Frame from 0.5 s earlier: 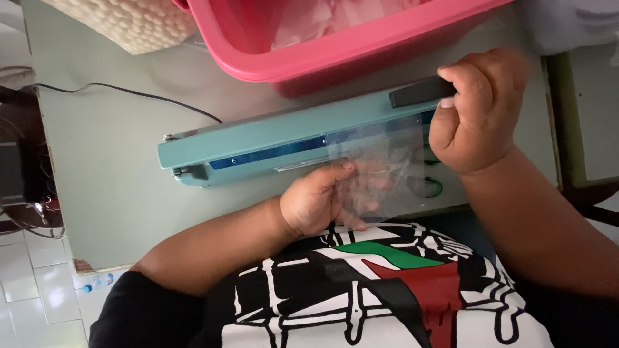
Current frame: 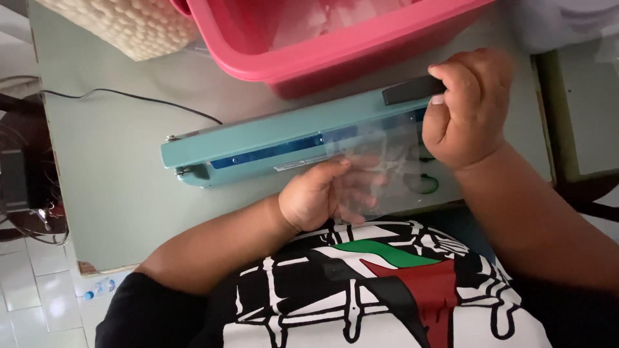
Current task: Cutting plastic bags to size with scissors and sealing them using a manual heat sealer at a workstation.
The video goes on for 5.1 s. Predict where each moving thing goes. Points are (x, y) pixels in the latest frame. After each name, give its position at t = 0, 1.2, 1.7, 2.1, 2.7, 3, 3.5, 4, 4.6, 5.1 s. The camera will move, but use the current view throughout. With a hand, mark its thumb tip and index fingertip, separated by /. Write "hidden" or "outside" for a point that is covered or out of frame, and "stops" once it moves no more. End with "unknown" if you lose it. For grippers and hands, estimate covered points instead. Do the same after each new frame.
teal heat sealer with black handle: (317, 124) (325, 109) (336, 101) stops
clear plastic bag: (373, 168) (377, 167) (373, 162) (381, 160) (391, 184) (365, 159) (296, 111) (267, 137) (274, 153) (238, 176)
green-handled scissors: (408, 170) (408, 170) (408, 170) (408, 170) (408, 170) (402, 168) (392, 163) (383, 159) (399, 158) (401, 160)
left hand: (348, 163)/(377, 163) (354, 163)/(383, 167) (352, 162)/(383, 164) (352, 164)/(381, 159) (333, 209)/(384, 190) (335, 292)/(366, 195) (280, 164)/(333, 138) (314, 163)/(325, 141) (318, 198)/(325, 167) (264, 165)/(289, 150)
right hand: (450, 98)/(436, 73) (549, 118)/(552, 68) (409, 125)/(412, 133) (416, 135)/(415, 141) (444, 155)/(437, 146) (462, 130)/(453, 129) (367, 150)/(367, 159) (387, 170)/(388, 160) (426, 185)/(409, 156) (423, 184)/(410, 154)

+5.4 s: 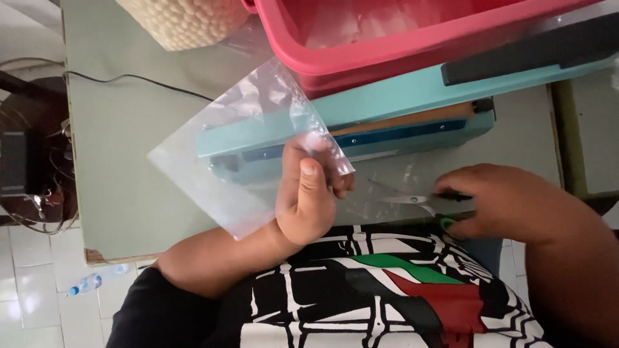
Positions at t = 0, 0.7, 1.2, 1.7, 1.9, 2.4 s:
clear plastic bag: (253, 150) (259, 140) (256, 146) (257, 140) (262, 183) (270, 135)
green-handled scissors: (427, 201) (385, 205) (379, 208) (374, 202) (371, 198) (376, 203)
left hand: (308, 165)/(326, 150) (337, 161)/(344, 173) (344, 166)/(336, 172) (343, 167)/(339, 173) (344, 165)/(344, 177) (349, 172)/(350, 185)
right hand: (457, 234)/(435, 192) (405, 275)/(381, 208) (398, 270)/(371, 211) (380, 269)/(369, 206) (377, 264)/(368, 208) (382, 275)/(367, 202)

